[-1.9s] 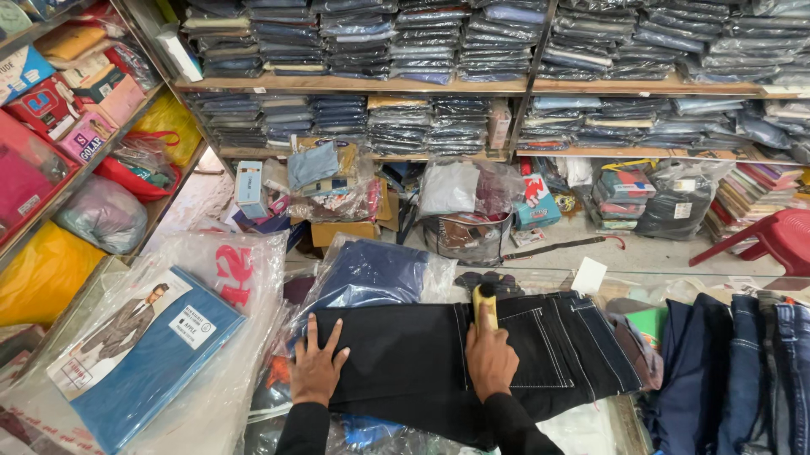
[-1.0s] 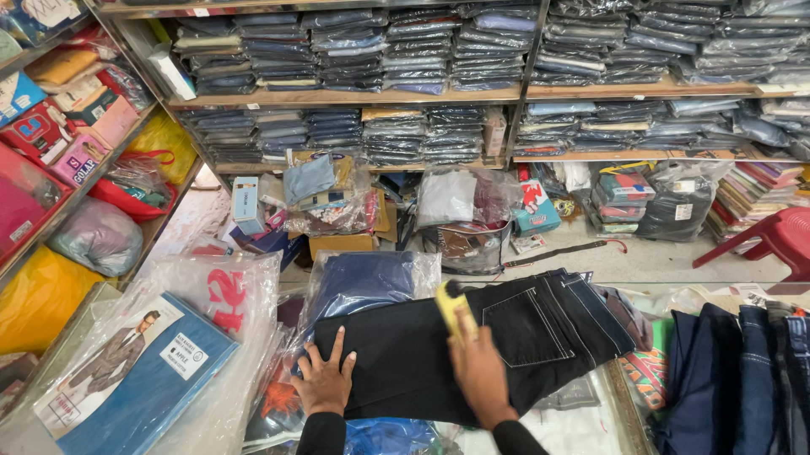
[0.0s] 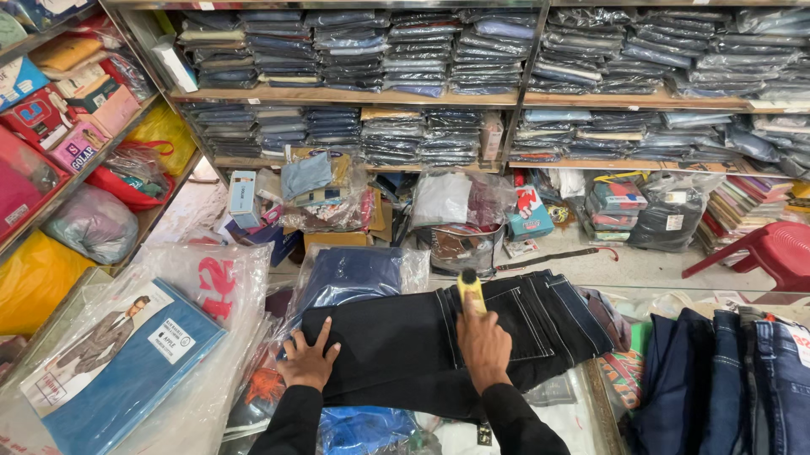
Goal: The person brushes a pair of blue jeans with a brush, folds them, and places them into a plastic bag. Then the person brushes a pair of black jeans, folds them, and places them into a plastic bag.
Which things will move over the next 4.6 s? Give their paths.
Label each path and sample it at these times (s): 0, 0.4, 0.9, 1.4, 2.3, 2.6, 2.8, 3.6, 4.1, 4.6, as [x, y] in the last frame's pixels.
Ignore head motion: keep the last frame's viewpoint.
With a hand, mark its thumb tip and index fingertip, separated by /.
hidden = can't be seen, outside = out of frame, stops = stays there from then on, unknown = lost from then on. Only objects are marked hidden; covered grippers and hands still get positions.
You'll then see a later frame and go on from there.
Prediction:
black jeans with white stitching: [440, 348] [443, 348] [569, 351] [600, 328] [532, 330] [532, 330] [532, 330] [532, 330] [517, 329] [542, 307]
yellow clothes brush: [471, 293] [466, 314] [600, 308] [626, 308] [498, 325] [497, 321] [518, 328] [480, 309] [594, 314] [585, 314]
left hand: [338, 345]/[326, 316] [332, 353]/[299, 339] [433, 286]/[425, 286] [507, 427]/[504, 357] [435, 375]/[471, 342] [457, 386]/[471, 338] [457, 384]/[468, 335] [456, 396]/[469, 346] [441, 336]/[418, 324] [504, 317]/[506, 286]
right hand: [459, 317]/[469, 292] [468, 342]/[470, 314] [596, 319]/[595, 307] [619, 329]/[636, 305] [513, 355]/[505, 322] [495, 352]/[502, 318] [521, 355]/[522, 320] [485, 335]/[487, 305] [593, 330]/[606, 314] [602, 325]/[590, 315]

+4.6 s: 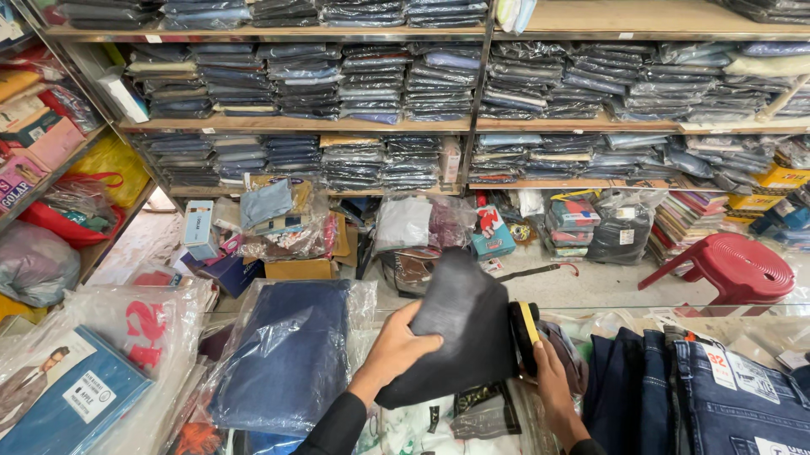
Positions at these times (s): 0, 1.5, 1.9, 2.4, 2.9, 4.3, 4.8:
black jeans with white stitching: [456, 335] [430, 371] [430, 371] [430, 371] [430, 371] [461, 364] [447, 365]
yellow clothes brush: [526, 334] [523, 344] [462, 340] [507, 330] [542, 336] [548, 353] [548, 353]
left hand: [436, 343]/[439, 312] [402, 448]/[421, 403] [408, 442]/[421, 396] [408, 442]/[421, 391] [407, 440]/[423, 392] [406, 345]/[403, 316] [384, 366]/[386, 357]
right hand: [541, 344]/[533, 334] [509, 359]/[522, 357] [464, 367]/[466, 351] [494, 355]/[499, 327] [522, 350]/[532, 330] [493, 398]/[534, 374] [446, 361]/[468, 334]

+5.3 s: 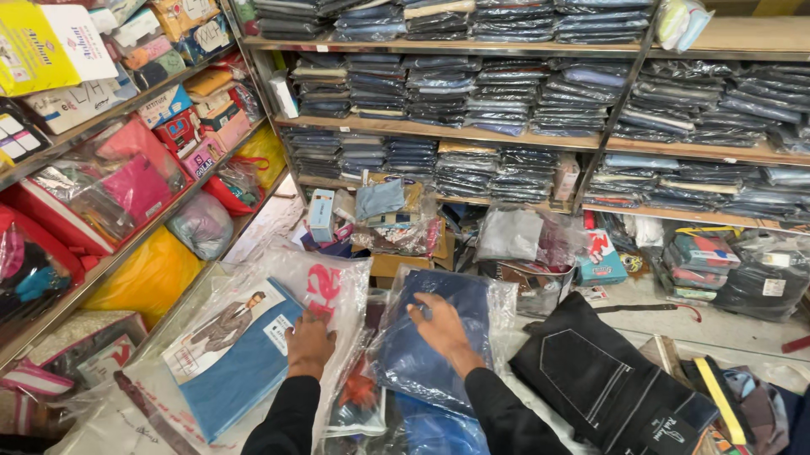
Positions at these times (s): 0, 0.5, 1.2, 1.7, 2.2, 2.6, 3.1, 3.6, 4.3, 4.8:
black jeans with white stitching: [607, 385] [607, 385] [607, 385] [607, 385] [607, 385] [601, 382] [604, 399] [665, 378] [667, 365] [537, 364]
clear plastic bag with red lettering: [321, 303] [321, 303] [307, 306] [398, 280] [479, 308] [475, 317] [483, 322] [483, 322] [483, 315] [484, 293]
left hand: [335, 337]/[328, 316] [311, 365]/[309, 322] [308, 356]/[311, 317] [310, 344]/[309, 317] [450, 388]/[454, 359] [484, 367]/[478, 366] [566, 412]/[559, 419] [652, 412]/[617, 384] [466, 352]/[499, 345] [446, 344]/[457, 331]
right hand: [411, 309]/[416, 295] [343, 305]/[370, 288] [326, 289]/[332, 292] [480, 227]/[476, 231] [579, 293]/[582, 292] [652, 380]/[670, 364] [652, 411]/[649, 421] [688, 423]/[676, 381] [679, 379]/[666, 373] [585, 423]/[578, 388]

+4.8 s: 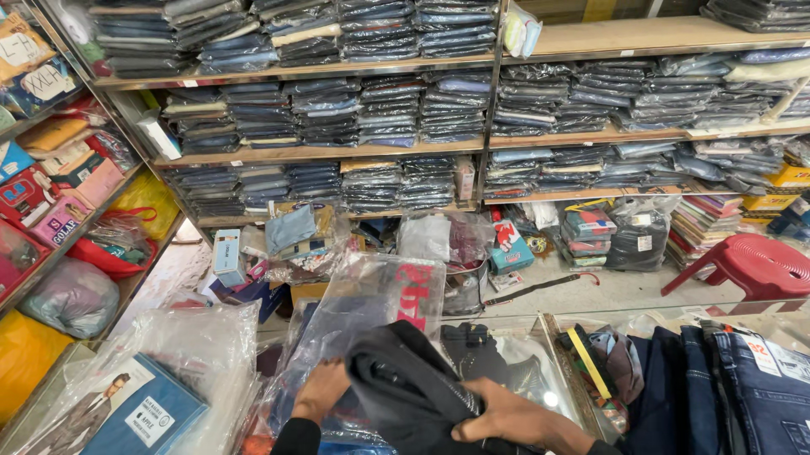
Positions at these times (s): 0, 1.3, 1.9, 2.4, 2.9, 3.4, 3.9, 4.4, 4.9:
black jeans with white stitching: [411, 385] [464, 357] [491, 367] [485, 357] [480, 348] [478, 350] [478, 350] [471, 358] [480, 347]
clear plastic bag with red lettering: [373, 316] [456, 313] [494, 373] [487, 379] [485, 376] [484, 374] [484, 376] [473, 362] [482, 353]
left hand: [346, 377]/[356, 361] [453, 391]/[462, 366] [445, 418]/[458, 430] outside outside outside [392, 442]/[424, 405] [412, 401]/[411, 411] [427, 385]/[432, 402]
right hand: [460, 436]/[459, 397] [476, 403]/[508, 328] [496, 365]/[504, 347] [476, 429]/[469, 390] [518, 438]/[500, 400] [532, 392]/[539, 376] [579, 415]/[563, 373] [536, 405]/[532, 410] [500, 442]/[491, 401]

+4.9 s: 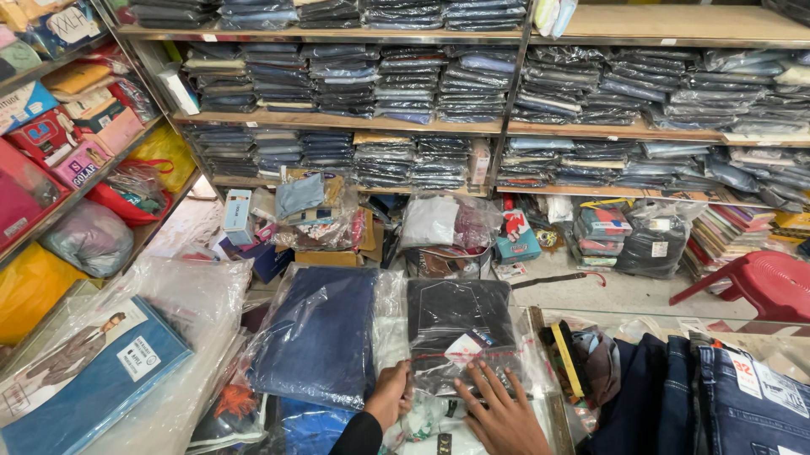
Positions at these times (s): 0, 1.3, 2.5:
black jeans with white stitching: [461, 331] [315, 337] [300, 324]
clear plastic bag with red lettering: [461, 336] [319, 339] [306, 327]
left hand: [406, 362]/[408, 379] [329, 359]/[343, 366] [308, 377]/[299, 396]
right hand: [467, 423]/[462, 383] [387, 277]/[379, 278] [346, 379]/[337, 342]

